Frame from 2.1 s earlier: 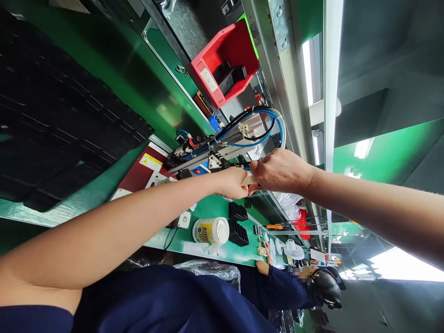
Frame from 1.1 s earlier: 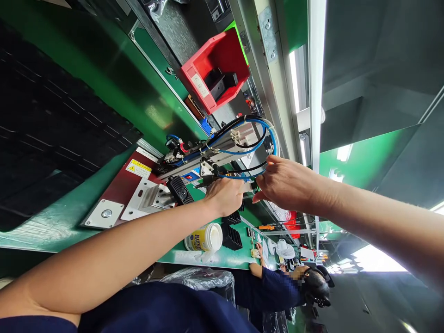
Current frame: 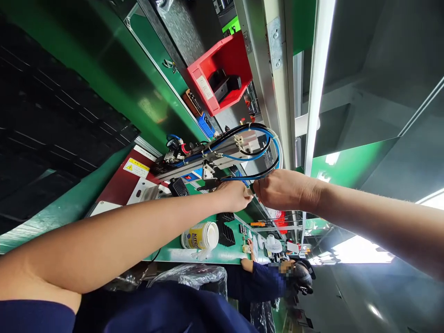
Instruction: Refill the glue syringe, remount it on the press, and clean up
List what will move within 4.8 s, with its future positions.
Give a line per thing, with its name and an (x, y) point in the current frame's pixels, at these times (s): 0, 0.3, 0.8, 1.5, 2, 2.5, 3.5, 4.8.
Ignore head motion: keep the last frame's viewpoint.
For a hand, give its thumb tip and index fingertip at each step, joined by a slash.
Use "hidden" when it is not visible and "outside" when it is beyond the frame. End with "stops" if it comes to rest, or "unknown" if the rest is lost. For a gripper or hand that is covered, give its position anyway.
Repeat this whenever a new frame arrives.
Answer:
translucent syringe barrel: hidden hidden (249, 191) (249, 189) (249, 188) (245, 189) (237, 193) (234, 190)
green syringe cap with air hose: hidden hidden hidden hidden hidden hidden (259, 194) (238, 191)
left hand: (251, 197)/(242, 206) (248, 197)/(243, 204) (248, 194)/(244, 200) (247, 193)/(244, 199) (246, 192)/(240, 196) (249, 194)/(238, 202) (286, 192)/(267, 183) (264, 192)/(253, 180)
right hand: (264, 187)/(267, 194) (263, 186)/(265, 193) (263, 185)/(264, 194) (259, 186)/(259, 191) (263, 182)/(266, 190) (285, 189)/(280, 183) (265, 193)/(266, 196) (264, 188)/(260, 188)

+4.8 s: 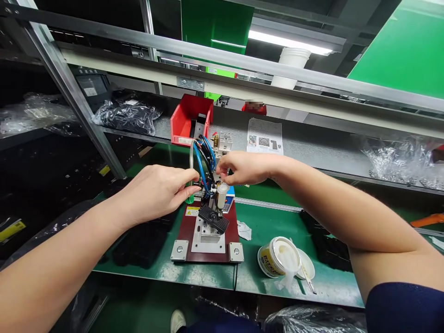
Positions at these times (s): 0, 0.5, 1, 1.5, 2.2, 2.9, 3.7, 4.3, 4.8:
green syringe cap with air hose: (190, 198) (189, 199) (191, 200) (192, 200) (201, 195) stops
small white syringe piston: hidden hidden hidden (218, 182) (262, 216) hidden hidden hidden hidden
metal spatula with cream handle: (307, 277) (307, 277) (307, 277) (307, 277) (307, 277) (307, 277) (307, 277) (300, 258) (307, 253)
left hand: (195, 189)/(196, 183) (196, 191)/(195, 185) (196, 192)/(195, 185) (197, 192)/(195, 185) (202, 210)/(208, 189) (198, 267)/(200, 259) (224, 272)/(223, 264) (224, 266)/(220, 256) (220, 262)/(214, 250)
right hand: (229, 180)/(226, 182) (226, 186)/(226, 191) (223, 185)/(223, 191) (226, 185)/(227, 191) (264, 213)/(264, 216) (247, 235)/(248, 234) (240, 226)/(249, 220) (310, 257)/(311, 257) (310, 264)/(311, 262)

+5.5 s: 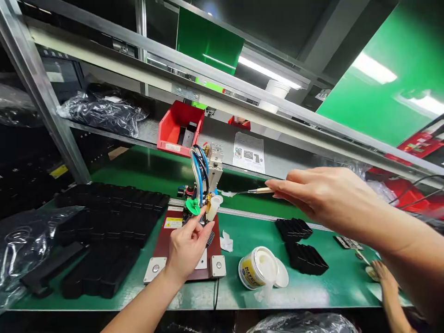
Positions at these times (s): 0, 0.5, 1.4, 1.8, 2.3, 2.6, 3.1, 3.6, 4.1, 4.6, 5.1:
metal spatula with cream handle: (254, 191) (242, 192) (222, 194) (224, 194) (225, 193) (235, 193) (249, 186) (267, 192) (276, 200) (255, 201) (244, 195)
left hand: (210, 226)/(206, 209) (216, 212)/(215, 205) stops

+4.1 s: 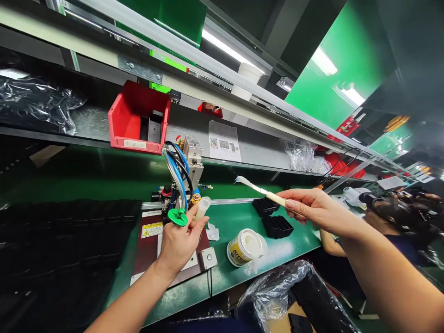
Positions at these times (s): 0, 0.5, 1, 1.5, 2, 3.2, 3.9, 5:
metal spatula with cream handle: (265, 192) (245, 198) (235, 194) (214, 187) (190, 195) (204, 199) (206, 199) (199, 191)
right hand: (289, 214)/(275, 204) (266, 204)/(261, 203) (250, 192)/(253, 194) (218, 183)/(229, 176) (166, 179)/(197, 181) (219, 192)/(224, 191) (230, 193)/(244, 202) (197, 179)/(206, 183)

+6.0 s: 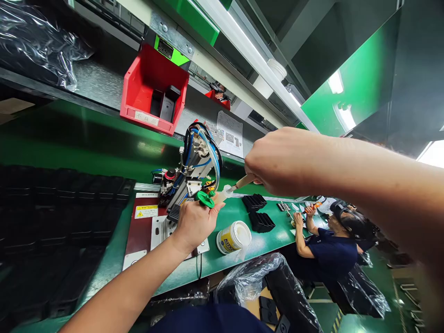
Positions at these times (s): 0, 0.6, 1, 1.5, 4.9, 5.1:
metal spatula with cream handle: (241, 183) (245, 186) (275, 185) (310, 183) (248, 237) (248, 237)
right hand: (253, 180)/(257, 180) (261, 185)/(268, 188) unknown

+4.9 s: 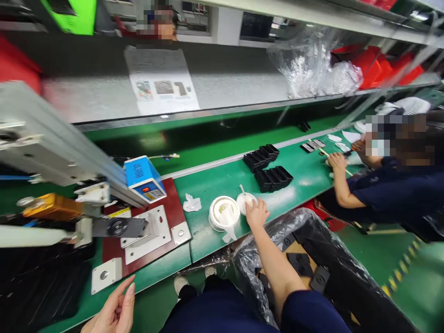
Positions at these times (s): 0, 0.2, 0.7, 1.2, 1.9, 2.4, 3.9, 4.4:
translucent syringe barrel: (31, 237) (31, 237) (19, 230) (56, 212) (46, 214) (49, 213) (23, 223) (45, 216)
right hand: (252, 205)/(256, 202) (257, 192)/(260, 187) unknown

